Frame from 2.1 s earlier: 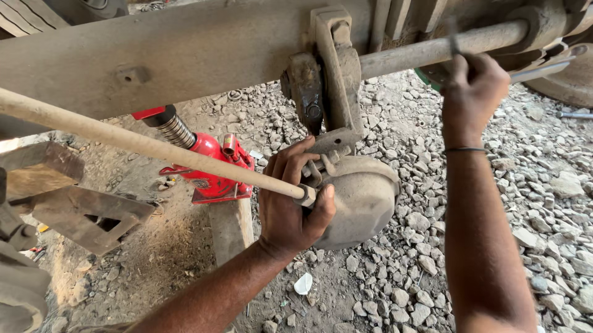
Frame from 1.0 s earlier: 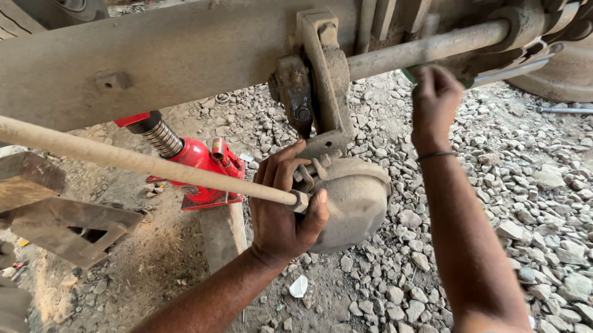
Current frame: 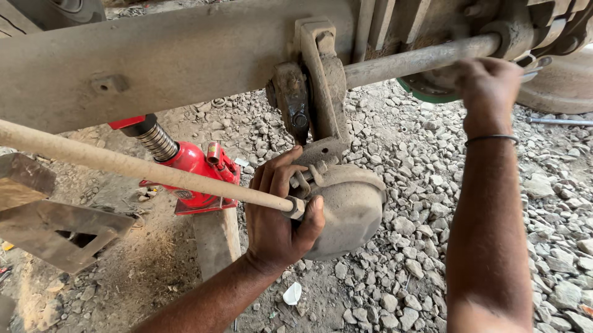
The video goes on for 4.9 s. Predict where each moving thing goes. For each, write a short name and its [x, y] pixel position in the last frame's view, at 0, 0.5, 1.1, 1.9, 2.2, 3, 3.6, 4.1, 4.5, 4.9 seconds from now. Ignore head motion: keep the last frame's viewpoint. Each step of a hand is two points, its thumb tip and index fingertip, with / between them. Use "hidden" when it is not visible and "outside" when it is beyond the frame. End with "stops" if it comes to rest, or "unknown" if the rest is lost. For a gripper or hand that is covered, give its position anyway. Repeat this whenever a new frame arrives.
thin flat metal scraper blade: [450, 51] [476, 42] [475, 41] [459, 43] [390, 56] [410, 51] [384, 70] [412, 54] [441, 46] [487, 43]
right hand: [463, 67]/[456, 67] [484, 57]/[479, 48] [481, 51]/[474, 42] [463, 46]/[455, 37] [410, 72]/[399, 62] [410, 69]/[401, 53] [392, 87]/[387, 73] [417, 81]/[409, 85] [438, 74]/[433, 79] [473, 64]/[460, 69]

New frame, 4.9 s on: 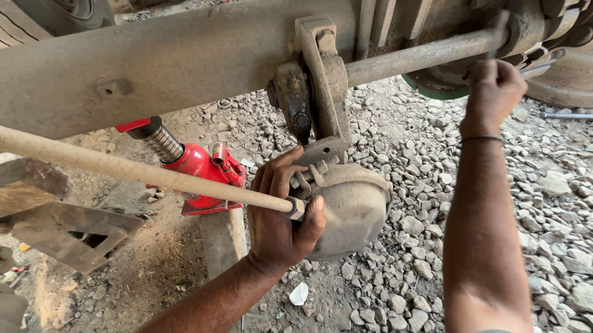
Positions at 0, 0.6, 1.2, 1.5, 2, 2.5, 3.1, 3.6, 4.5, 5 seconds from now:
thin flat metal scraper blade: [497, 36] [444, 42] [380, 64] [398, 55] [350, 79] [364, 63] [372, 67] [393, 54] [485, 42] [451, 37]
left hand: [322, 200]/[302, 167] [323, 200]/[302, 166] [323, 202]/[303, 166] [323, 201]/[302, 167] [323, 201]/[304, 166] [327, 198]/[307, 165] [326, 200]/[306, 163] [321, 201]/[302, 167] [310, 201]/[294, 166] [307, 201]/[291, 165]
right hand: [482, 59]/[469, 64] [436, 71]/[427, 76] [387, 95]/[380, 95] [401, 89]/[390, 84] [367, 110]/[359, 107] [376, 97]/[369, 99] [380, 98]/[372, 99] [399, 90]/[390, 92] [478, 64]/[468, 66] [450, 66]/[441, 68]

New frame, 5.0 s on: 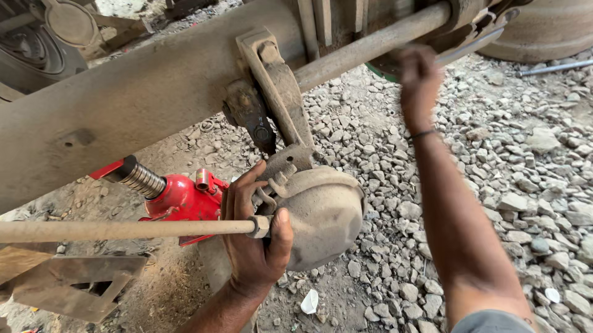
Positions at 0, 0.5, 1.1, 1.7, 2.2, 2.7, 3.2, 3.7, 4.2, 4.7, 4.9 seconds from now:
thin flat metal scraper blade: [404, 20] [395, 31] [306, 79] [365, 51] [345, 59] [332, 69] [357, 51] [452, 6] [397, 29] [325, 61] [393, 37]
left hand: [285, 212]/[264, 179] [287, 212]/[264, 176] [289, 211]/[271, 182] [289, 211]/[269, 183] [289, 211]/[265, 174] [289, 211]/[265, 177] [288, 211]/[267, 178] [289, 211]/[268, 182] [289, 212]/[265, 179] [293, 210]/[269, 177] [303, 210]/[280, 177]
right hand: [410, 48]/[402, 52] [396, 59]/[389, 63] [331, 103]/[328, 98] [369, 79]/[359, 77] [363, 83]/[352, 84] [354, 93]/[346, 92] [368, 79]/[362, 78] [456, 29]/[447, 32] [434, 25]/[431, 61] [357, 78]/[355, 66] [437, 33]/[431, 25]

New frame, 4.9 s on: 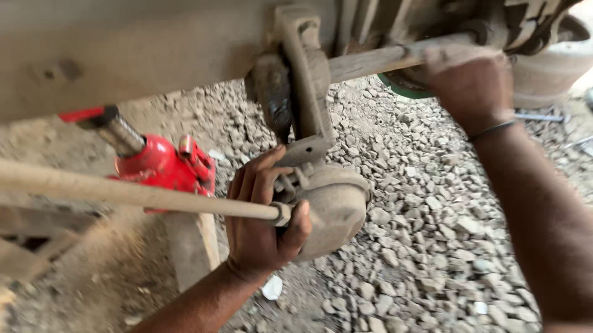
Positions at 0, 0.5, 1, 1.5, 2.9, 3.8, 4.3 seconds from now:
thin flat metal scraper blade: [410, 51] [492, 29] hidden hidden [409, 56] [435, 55] [470, 46]
left hand: [307, 203]/[287, 165] [320, 205]/[298, 173] [327, 213]/[306, 182] [329, 208]/[310, 185] [324, 211]/[306, 184] [322, 206]/[307, 182] [324, 206]/[307, 182]
right hand: [450, 59]/[447, 50] [498, 41]/[501, 38] [469, 44]/[461, 46] [425, 67]/[428, 66] [448, 85]/[453, 80] [455, 76]/[458, 67] [465, 67]/[467, 53]

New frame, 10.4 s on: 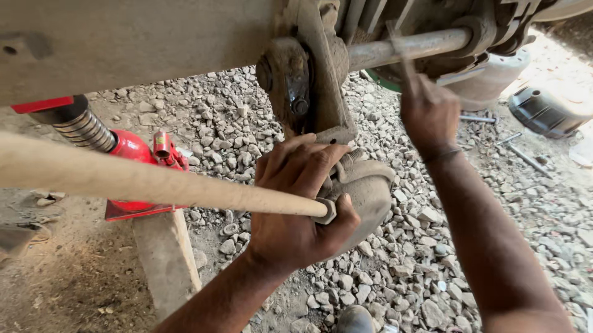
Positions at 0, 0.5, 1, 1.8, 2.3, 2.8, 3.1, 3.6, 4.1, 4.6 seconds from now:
thin flat metal scraper blade: [396, 39] [425, 35] [473, 25] [440, 25] [449, 41] [458, 56] [408, 72] [395, 68] [388, 60] [316, 61]
left hand: [353, 193]/[342, 143] [349, 191]/[340, 143] [354, 194]/[345, 147] [362, 193]/[348, 144] [357, 195]/[347, 146] [352, 195]/[342, 146] [337, 198]/[332, 148] [318, 196]/[314, 151] [306, 196]/[300, 150] [307, 196]/[299, 150]
right hand: [428, 74]/[419, 53] [456, 70]/[446, 44] [473, 34]/[460, 29] [476, 44]/[467, 34] [499, 55]/[488, 41] [453, 83]/[453, 65] [423, 87]/[418, 71] [402, 84]/[393, 76] [374, 81]/[364, 72] [342, 92]/[329, 86]

